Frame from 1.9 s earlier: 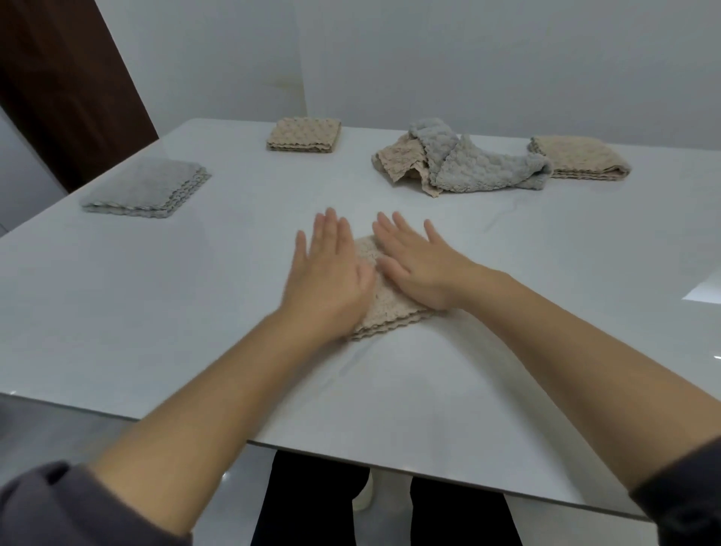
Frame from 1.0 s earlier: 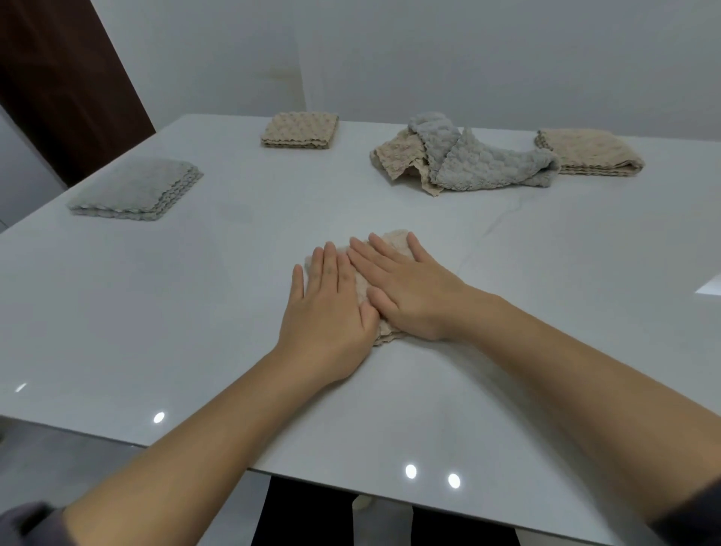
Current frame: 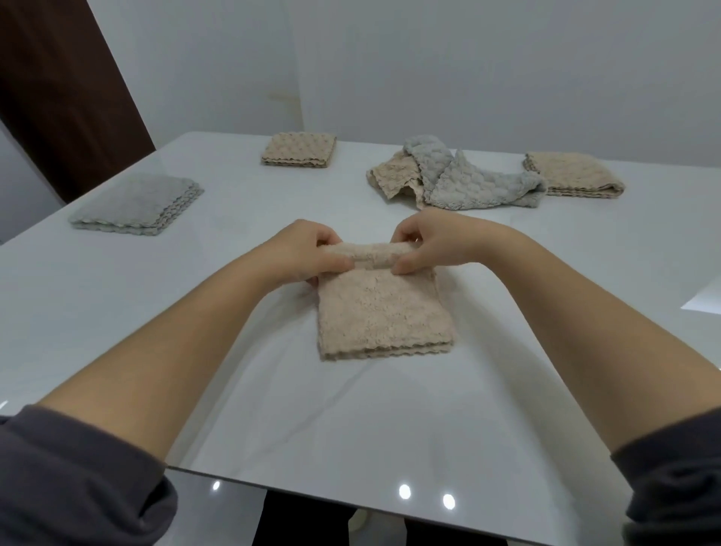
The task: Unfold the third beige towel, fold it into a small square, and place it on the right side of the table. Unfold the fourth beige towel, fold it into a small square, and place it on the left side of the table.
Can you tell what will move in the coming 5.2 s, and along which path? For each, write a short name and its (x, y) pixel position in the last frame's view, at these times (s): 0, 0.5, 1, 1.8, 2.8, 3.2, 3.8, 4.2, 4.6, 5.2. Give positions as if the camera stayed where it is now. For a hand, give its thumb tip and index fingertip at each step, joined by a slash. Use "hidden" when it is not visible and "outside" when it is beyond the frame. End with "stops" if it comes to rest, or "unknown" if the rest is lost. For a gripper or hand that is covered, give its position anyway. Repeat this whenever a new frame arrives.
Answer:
beige textured towel: (381, 299) (371, 294) (369, 296) (353, 302) (361, 306) (418, 295) (543, 280) (702, 282) outside outside
left hand: (354, 262)/(347, 259) (331, 331)/(336, 311) (357, 289)/(348, 250) (275, 262)/(272, 216) (330, 285)/(315, 292) (342, 253)/(338, 268) (376, 286)/(365, 246) (472, 300)/(461, 256) (484, 306)/(472, 266) (477, 293)/(468, 255)
right hand: (388, 269)/(391, 256) (396, 339)/(405, 316) (378, 293)/(385, 256) (433, 246)/(440, 271) (390, 273)/(400, 234) (388, 294)/(412, 242) (474, 276)/(468, 236) (625, 269)/(614, 239) (684, 276)/(659, 244) (613, 253)/(604, 224)

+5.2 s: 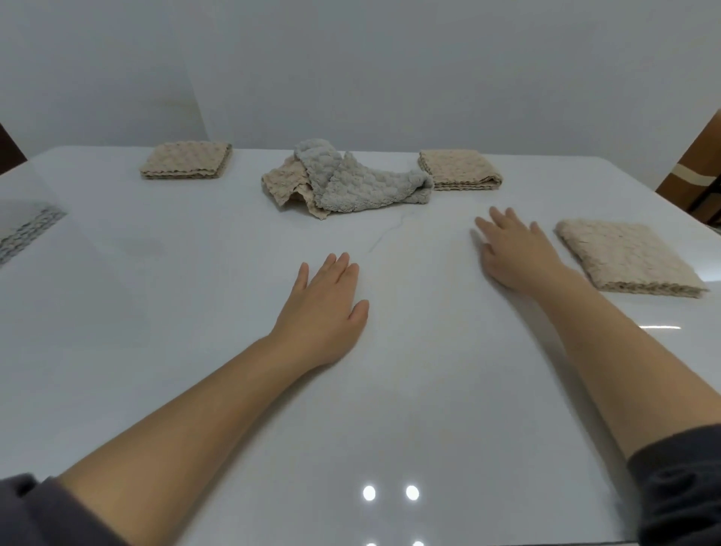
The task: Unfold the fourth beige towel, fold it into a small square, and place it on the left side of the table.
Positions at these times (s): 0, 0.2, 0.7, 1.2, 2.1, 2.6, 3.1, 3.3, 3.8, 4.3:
beige textured towel: (290, 184) (290, 184) (294, 183) (241, 197) (171, 312) (227, 323) (250, 332) (251, 310) (231, 316) (204, 298)
crumpled gray towel: (357, 182) (357, 182) (358, 177) (349, 179) (168, 216) stops
left hand: (360, 296)/(352, 257) (324, 253)/(321, 223) (270, 187)/(271, 189) (186, 202)/(200, 204) (78, 259)/(58, 225) (91, 250)/(85, 259) (231, 293)/(208, 260) (233, 268)/(211, 240) (173, 306)/(175, 268) (125, 361)/(119, 350)
right hand: (488, 241)/(481, 215) (406, 232)/(398, 209) (330, 204)/(320, 179) (288, 226)/(291, 174) (232, 280)/(237, 297) (276, 213)/(280, 202) (245, 287)/(269, 250) (246, 263)/(267, 230) (250, 282)/(251, 251) (252, 359)/(220, 329)

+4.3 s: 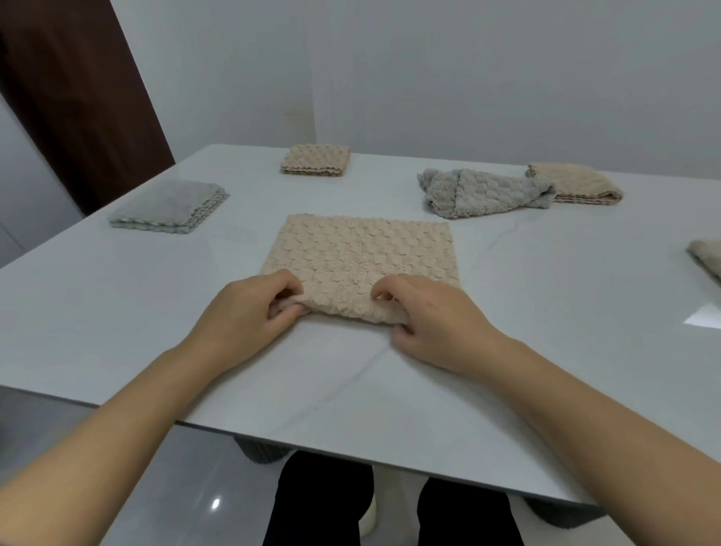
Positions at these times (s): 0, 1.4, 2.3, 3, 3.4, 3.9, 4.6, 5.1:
left hand: (305, 307)/(298, 299) (291, 244)/(289, 242) (300, 245)/(289, 241) (287, 231)/(288, 219) stops
right hand: (399, 323)/(375, 294) (441, 250)/(439, 250) (441, 253)/(447, 242) (440, 236)/(443, 232) (450, 250)/(440, 237) (440, 258)/(446, 253) (447, 241)/(433, 247) (445, 252)/(445, 243)

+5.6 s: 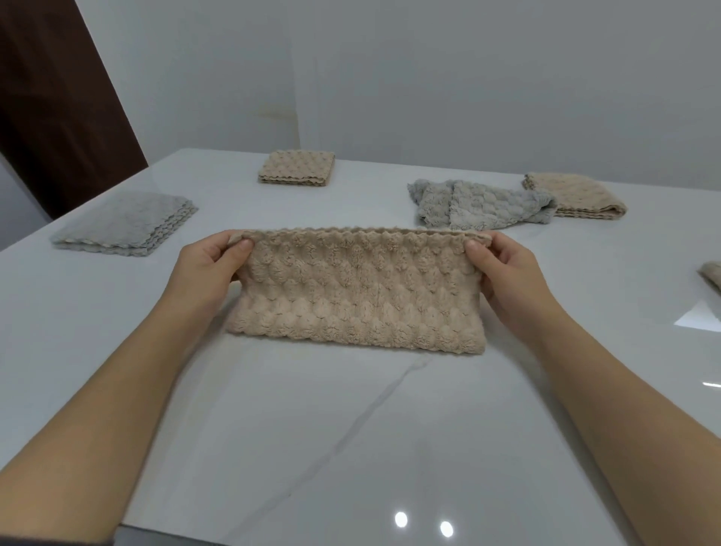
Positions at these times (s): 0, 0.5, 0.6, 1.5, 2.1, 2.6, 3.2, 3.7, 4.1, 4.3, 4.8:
beige textured towel: (358, 288) (370, 285) (372, 302) (365, 313) (363, 312) (361, 341) (365, 329) (366, 334) (365, 330) stops
left hand: (247, 242)/(264, 240) (194, 215)/(217, 230) (199, 225)/(216, 243) (316, 312)/(297, 274) (339, 296)/(329, 263) (316, 289)/(302, 300) (340, 267)/(324, 236) (347, 257)/(333, 231) (342, 258)/(327, 226) (351, 287)/(336, 254) (351, 306)/(332, 267)
right hand: (465, 246)/(460, 247) (532, 208)/(520, 238) (525, 222)/(520, 256) (408, 290)/(415, 259) (379, 301)/(380, 265) (391, 273)/(397, 237) (369, 263)/(376, 235) (369, 261)/(374, 235) (370, 264)/(374, 237) (366, 278)/(371, 245) (371, 284)/(378, 253)

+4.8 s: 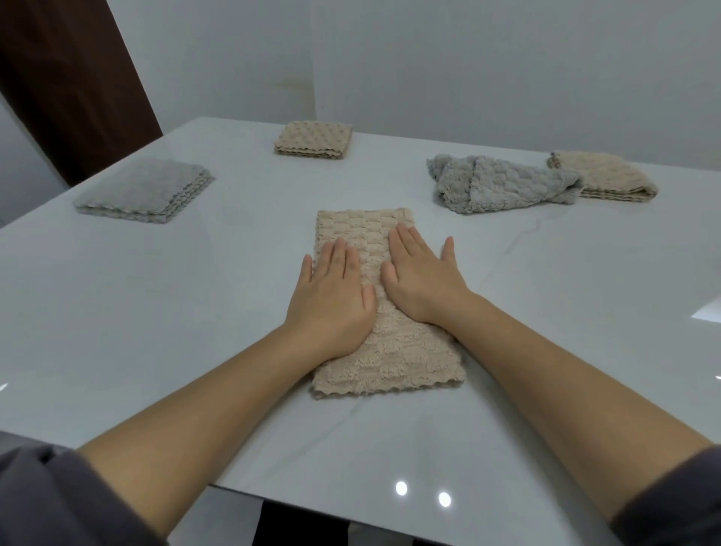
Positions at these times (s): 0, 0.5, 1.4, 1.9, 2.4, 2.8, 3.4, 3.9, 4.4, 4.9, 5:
beige textured towel: (379, 302) (381, 302) (380, 302) (378, 296) (383, 308) (385, 320) (382, 268) (379, 271) (385, 275) (381, 280) (380, 280)
left hand: (367, 280)/(348, 241) (373, 299)/(354, 255) (384, 319)/(362, 272) (359, 344)/(352, 346) (344, 385)/(369, 314) (333, 339)/(373, 303) (342, 227)/(342, 263) (327, 240)/(326, 212) (394, 240)/(391, 220) stops
right hand: (387, 259)/(395, 228) (396, 285)/(402, 247) (401, 323)/(409, 278) (433, 399)/(411, 312) (436, 346)/(409, 320) (440, 358)/(417, 321) (431, 260)/(452, 281) (410, 250)/(421, 263) (429, 253)/(433, 269) (433, 279)/(410, 294) (448, 291)/(428, 300)

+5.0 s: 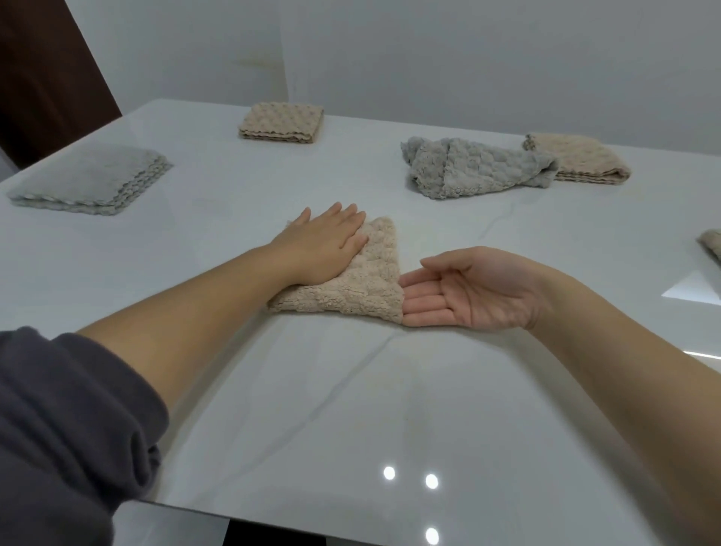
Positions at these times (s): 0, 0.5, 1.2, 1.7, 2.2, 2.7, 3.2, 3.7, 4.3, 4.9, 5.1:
beige textured towel: (348, 270) (336, 269) (339, 270) (342, 268) (334, 270) (335, 268) (333, 269) (344, 270) (331, 277) stops
left hand: (361, 233)/(361, 209) (269, 224)/(282, 219) (285, 276)/(278, 284) (291, 287)/(281, 285) (316, 274)/(305, 285) (284, 292)/(302, 286) (291, 221)/(297, 187) (331, 257)/(312, 220) (238, 247)/(237, 186) (306, 262)/(292, 224) (305, 260)/(292, 224)
right hand: (415, 280)/(396, 290) (321, 230)/(332, 202) (319, 243)/(329, 210) (320, 242)/(329, 210) (324, 237)/(329, 211) (322, 238)/(330, 211) (349, 230)/(346, 196) (347, 257)/(353, 220) (397, 241)/(392, 233) (335, 259)/(346, 222) (336, 261)/(347, 225)

